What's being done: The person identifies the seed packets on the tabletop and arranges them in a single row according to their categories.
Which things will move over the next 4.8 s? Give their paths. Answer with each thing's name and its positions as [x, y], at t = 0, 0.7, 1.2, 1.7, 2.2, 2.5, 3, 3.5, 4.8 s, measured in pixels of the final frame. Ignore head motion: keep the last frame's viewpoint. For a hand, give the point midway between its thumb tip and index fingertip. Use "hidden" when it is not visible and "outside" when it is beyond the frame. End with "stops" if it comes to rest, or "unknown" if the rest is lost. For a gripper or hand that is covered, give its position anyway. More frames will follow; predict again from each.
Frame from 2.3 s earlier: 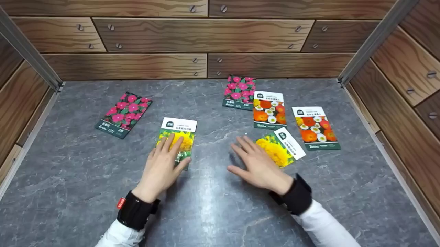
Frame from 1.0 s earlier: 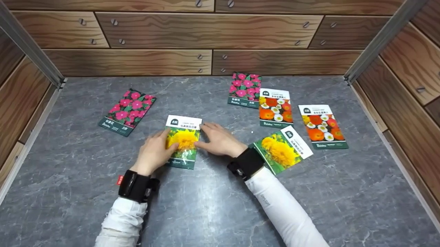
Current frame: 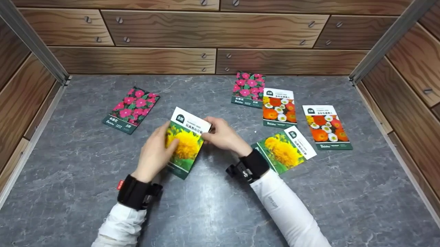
yellow sunflower seed packet: [184, 142] [169, 138] [164, 145] [170, 151] [172, 154] [169, 153] stops
left hand: [182, 133] [160, 131] [156, 140] [164, 151] [175, 161] [172, 162] [169, 162] [171, 151] [238, 154]
right hand: [206, 135] [192, 139] [191, 137] [194, 148] [190, 163] [187, 163] [183, 164] [191, 155] [280, 140]

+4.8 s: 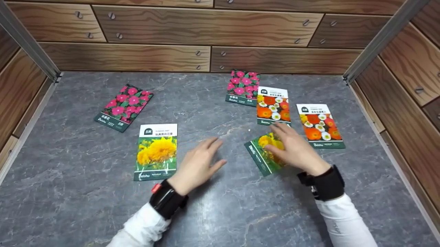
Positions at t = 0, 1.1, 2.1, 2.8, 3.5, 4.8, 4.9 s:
yellow sunflower seed packet: [276, 149] [273, 151] [257, 153] [243, 130] [235, 131] [201, 142] [202, 144]
left hand: [231, 153] [262, 162] [248, 146] [231, 134] [222, 132] [195, 145] [197, 148]
right hand: [273, 139] [293, 137] [274, 133] [268, 132] [260, 131] [223, 141] [223, 144]

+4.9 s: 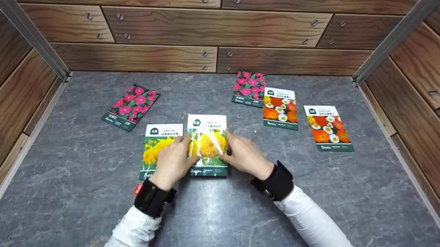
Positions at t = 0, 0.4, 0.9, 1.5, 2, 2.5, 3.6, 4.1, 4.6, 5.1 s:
left hand: [203, 148] [205, 155] [212, 162] [209, 163] [207, 162] [206, 162] [195, 143] [152, 120] [128, 114] [124, 115]
right hand: [229, 145] [229, 151] [225, 161] [221, 163] unknown

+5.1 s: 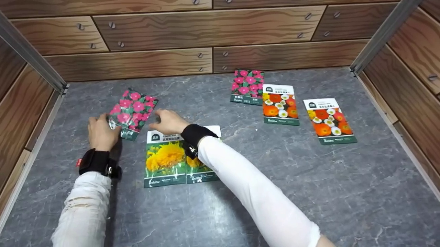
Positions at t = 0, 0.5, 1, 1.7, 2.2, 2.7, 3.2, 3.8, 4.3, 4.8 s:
yellow-centered pink flower seed packet: [131, 114] [130, 100] [153, 94] [208, 110] [235, 114] [242, 126] [245, 132] [246, 145] [245, 148] [244, 150]
left hand: [124, 123] [120, 109] [143, 109] [194, 117] [222, 124] [231, 136] [236, 144] [247, 162] [246, 165] [245, 166]
right hand: [161, 122] [166, 114] [180, 102] [234, 113] [260, 115] [266, 123] [268, 128] [265, 137] [262, 147] [259, 152]

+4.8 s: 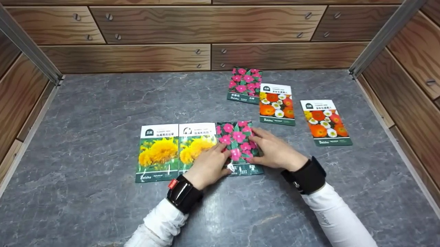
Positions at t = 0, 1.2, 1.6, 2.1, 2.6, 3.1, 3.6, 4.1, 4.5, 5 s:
yellow-centered pink flower seed packet: [245, 85] [245, 85] [245, 85] [245, 86] [238, 88] [224, 94] [223, 93] [222, 86] [224, 98] [238, 116]
left hand: [239, 164] [238, 164] [238, 147] [228, 131] [214, 114] [213, 108] [218, 113] [216, 108] [213, 108] [226, 122]
right hand: [254, 151] [253, 150] [255, 138] [255, 110] [249, 111] [236, 114] [240, 97] [242, 98] [248, 112] [263, 124]

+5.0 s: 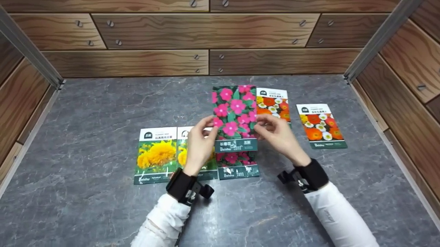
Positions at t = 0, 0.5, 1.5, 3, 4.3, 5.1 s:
yellow-centered pink flower seed packet: [234, 119] [251, 125] [274, 135] [276, 148] stops
orange and white poppy seed packet: [274, 107] [274, 107] [274, 107] [274, 107] [274, 107] [266, 93]
left hand: [223, 125] [237, 133] [261, 146] [276, 173] [262, 129] [262, 119]
right hand: [260, 127] [274, 126] [296, 133] [293, 147] [293, 123] [286, 99]

